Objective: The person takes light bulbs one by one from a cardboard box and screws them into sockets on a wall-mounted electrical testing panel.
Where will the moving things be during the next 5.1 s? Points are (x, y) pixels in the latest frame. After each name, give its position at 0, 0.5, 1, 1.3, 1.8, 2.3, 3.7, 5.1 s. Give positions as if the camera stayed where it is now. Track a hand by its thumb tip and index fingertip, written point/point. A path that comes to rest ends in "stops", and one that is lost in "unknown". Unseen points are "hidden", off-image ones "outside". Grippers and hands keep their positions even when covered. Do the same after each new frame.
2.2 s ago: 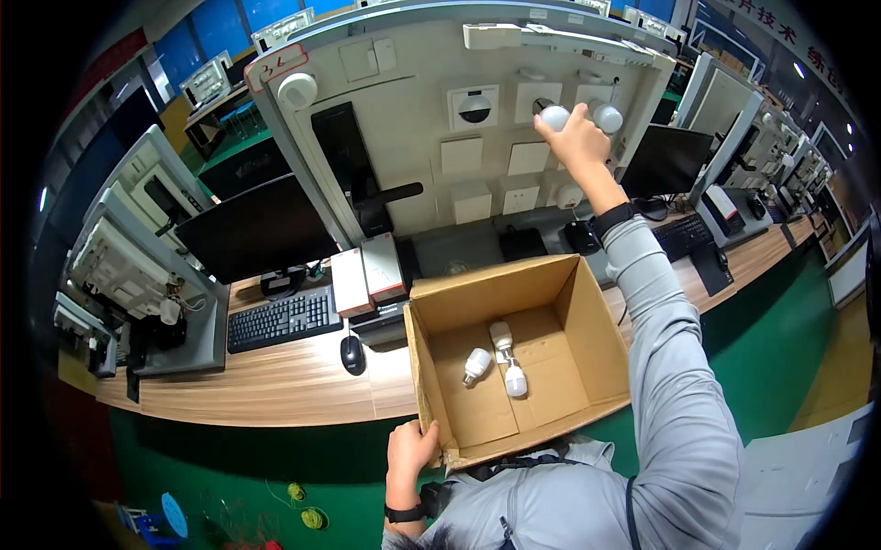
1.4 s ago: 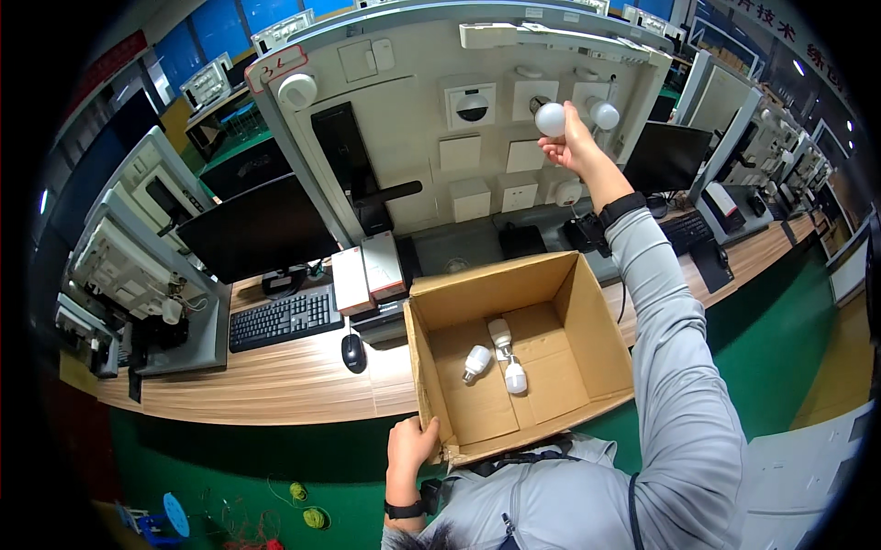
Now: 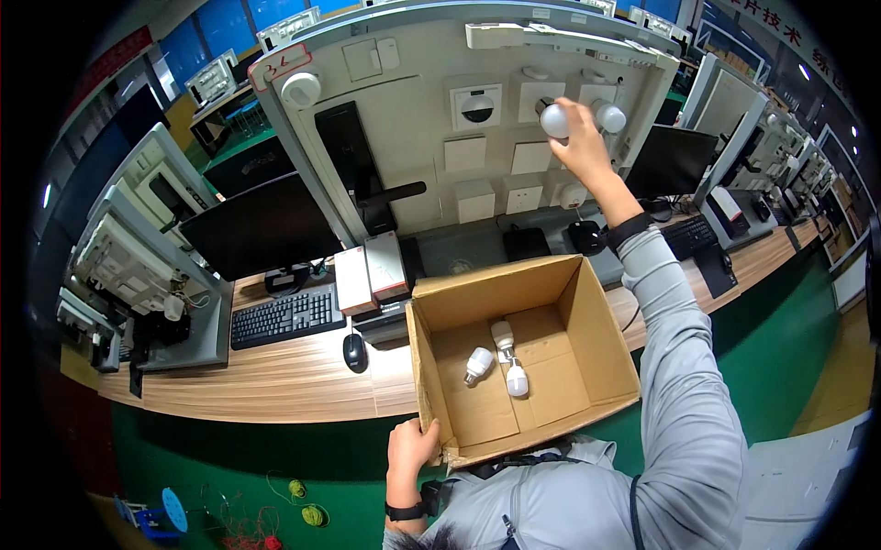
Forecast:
open cardboard box: (519, 357) (519, 358) (519, 359) (519, 359) (518, 358) (520, 361) (403, 505) (192, 424)
left hand: (438, 422)/(426, 428) (437, 422)/(427, 427) (438, 422)/(426, 427) (438, 422)/(427, 427) (437, 423)/(426, 428) (435, 423)/(426, 429) outside (177, 463)/(183, 471)
right hand: (548, 135)/(562, 99) (539, 128)/(575, 115) (540, 126)/(575, 114) (544, 134)/(568, 106) (551, 140)/(576, 113) (620, 350)/(628, 342) (505, 464)/(519, 459) (229, 406)/(240, 401)

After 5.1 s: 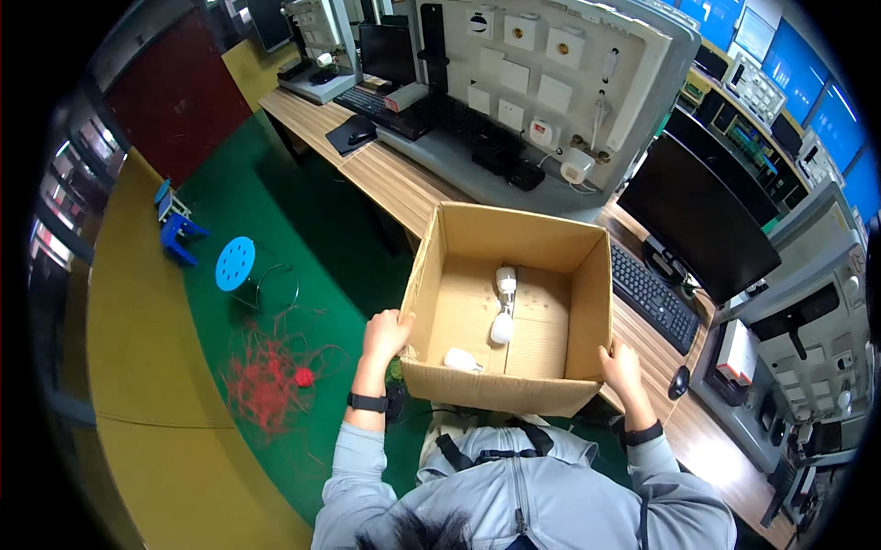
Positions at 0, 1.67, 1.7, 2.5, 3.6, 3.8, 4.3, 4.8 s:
open cardboard box: (508, 308) (433, 198) (432, 197) (440, 206) stops
white light bulb: (502, 326) (502, 326) (502, 326) (514, 270) (660, 129) stops
left hand: (413, 316)/(401, 324) (352, 217)/(371, 209) (354, 214)/(371, 209) (360, 207)/(372, 208) stops
right hand: (601, 348)/(608, 350) (484, 115)/(494, 119) (473, 112)/(482, 116) (448, 198)/(473, 199) (567, 67)/(589, 57) (568, 70)/(588, 57) (567, 68)/(579, 52) (576, 53)/(593, 78)

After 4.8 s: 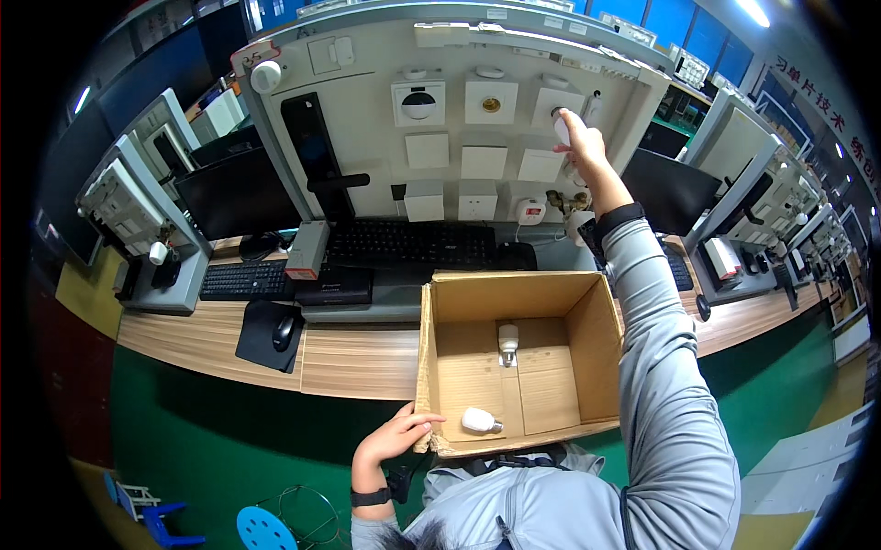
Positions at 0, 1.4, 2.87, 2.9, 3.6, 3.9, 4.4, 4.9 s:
right hand: (562, 111)/(569, 129) (559, 140)/(575, 121) (553, 125)/(584, 129) (552, 124)/(584, 130) (588, 123)/(559, 133) (585, 115)/(564, 131) (556, 122)/(589, 132) (593, 116)/(562, 137)

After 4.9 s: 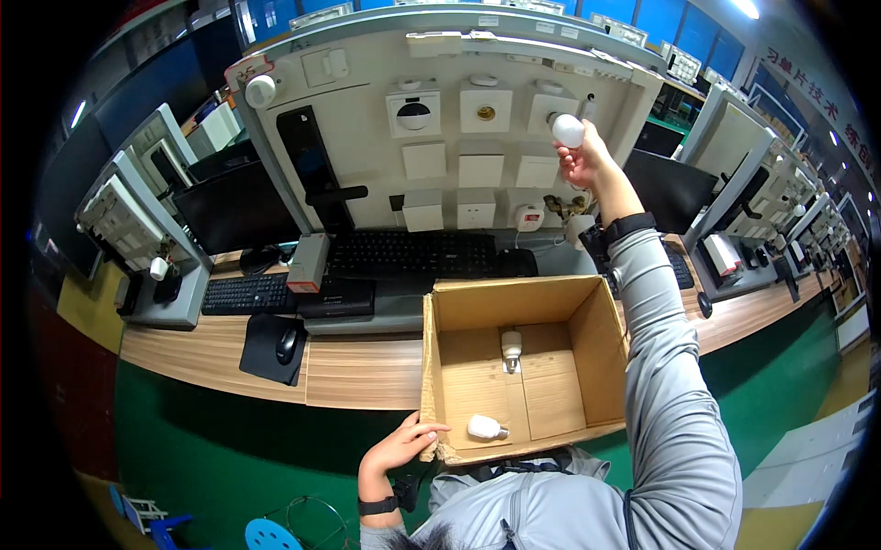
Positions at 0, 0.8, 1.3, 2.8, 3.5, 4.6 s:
right hand: (585, 120)/(555, 142) (552, 127)/(583, 139) (578, 120)/(549, 149) (562, 119)/(564, 149) (586, 119)/(560, 136) (580, 122)/(547, 146)

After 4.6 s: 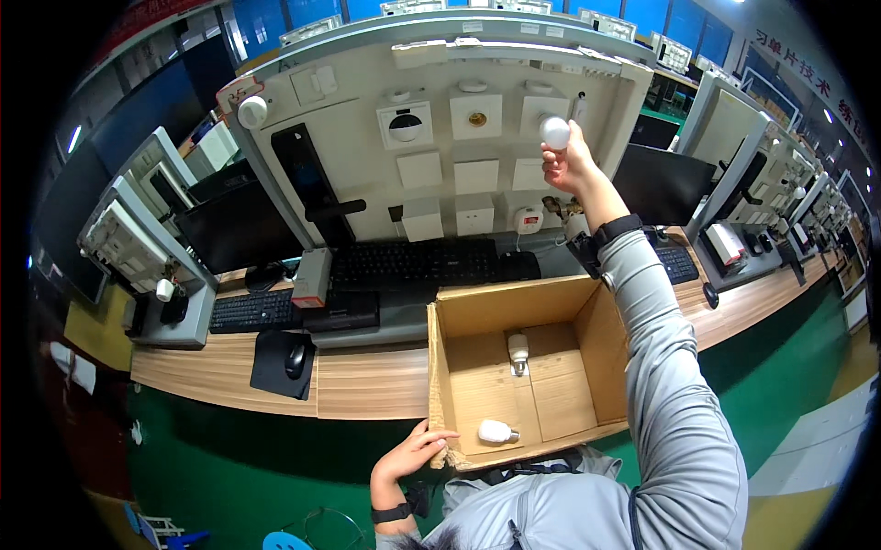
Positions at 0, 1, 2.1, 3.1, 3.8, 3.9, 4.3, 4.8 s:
white light bulb: (496, 432) (496, 432) (496, 432) (467, 319) (478, 129) stops
right hand: (572, 120)/(541, 147) (539, 127)/(571, 133) (541, 150)/(577, 155) (471, 332)/(465, 296) (468, 145)/(485, 115) (459, 135)/(493, 110) (473, 118)/(478, 145) (495, 127)/(467, 137)

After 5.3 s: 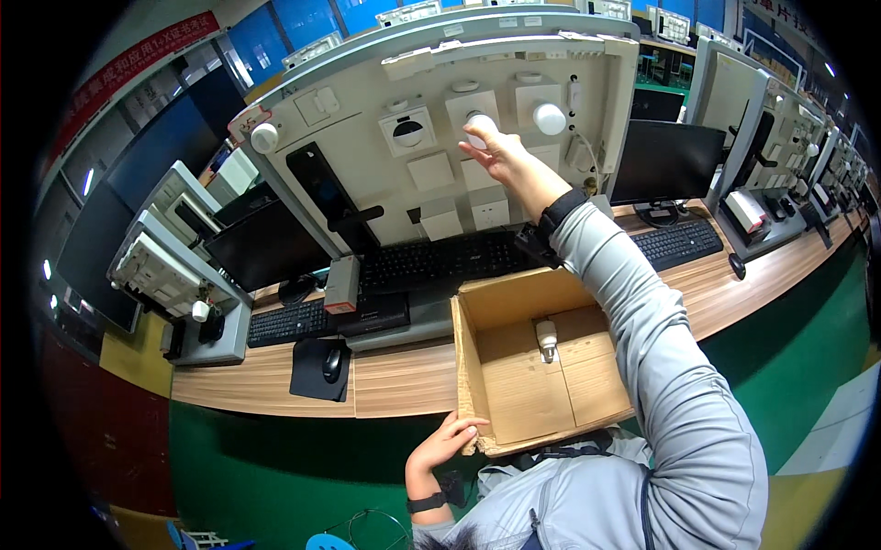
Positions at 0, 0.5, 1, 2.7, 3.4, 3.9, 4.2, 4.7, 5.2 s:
right hand: (468, 120)/(485, 130) (494, 120)/(466, 141) (463, 142)/(504, 124) (471, 131)/(488, 114) (460, 128)/(495, 127) (474, 145)/(479, 115) (462, 137)/(492, 113) (463, 129)/(506, 117) (692, 217)/(693, 203)

